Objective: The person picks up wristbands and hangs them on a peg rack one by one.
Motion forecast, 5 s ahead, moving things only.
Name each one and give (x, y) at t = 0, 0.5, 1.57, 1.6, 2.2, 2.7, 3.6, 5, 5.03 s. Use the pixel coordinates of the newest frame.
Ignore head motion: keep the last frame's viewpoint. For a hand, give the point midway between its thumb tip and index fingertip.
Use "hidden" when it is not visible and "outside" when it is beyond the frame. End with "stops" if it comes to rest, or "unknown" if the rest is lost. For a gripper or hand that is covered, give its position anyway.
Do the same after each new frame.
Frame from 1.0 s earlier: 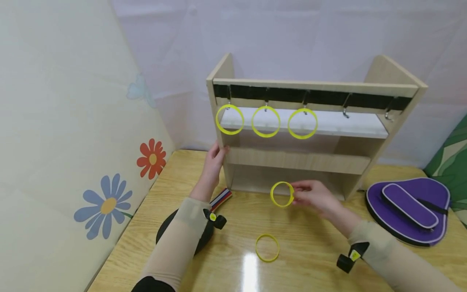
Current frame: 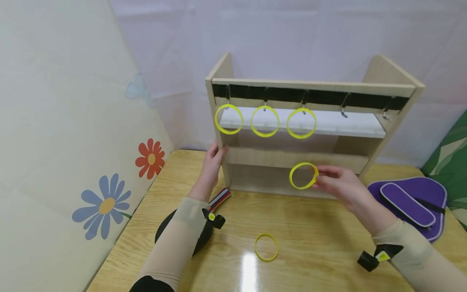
yellow wristband: (304, 176) (317, 163) (346, 126) (346, 126) (342, 128) stops
right hand: (299, 173) (312, 163) (341, 132) (341, 131) (335, 133) (329, 134) (304, 167) (265, 213) (264, 214)

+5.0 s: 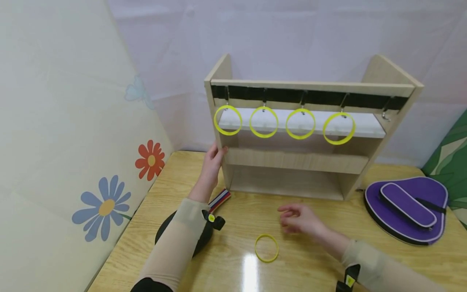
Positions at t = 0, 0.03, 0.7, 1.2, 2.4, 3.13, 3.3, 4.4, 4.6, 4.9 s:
yellow wristband: (266, 248) (266, 248) (266, 248) (266, 248) (267, 249) (281, 229) (287, 225) (337, 178) (356, 163) (380, 145)
right hand: (265, 214) (264, 215) (260, 226) (256, 230) (258, 236) (272, 218) (277, 213) (335, 174) (354, 162) (377, 146)

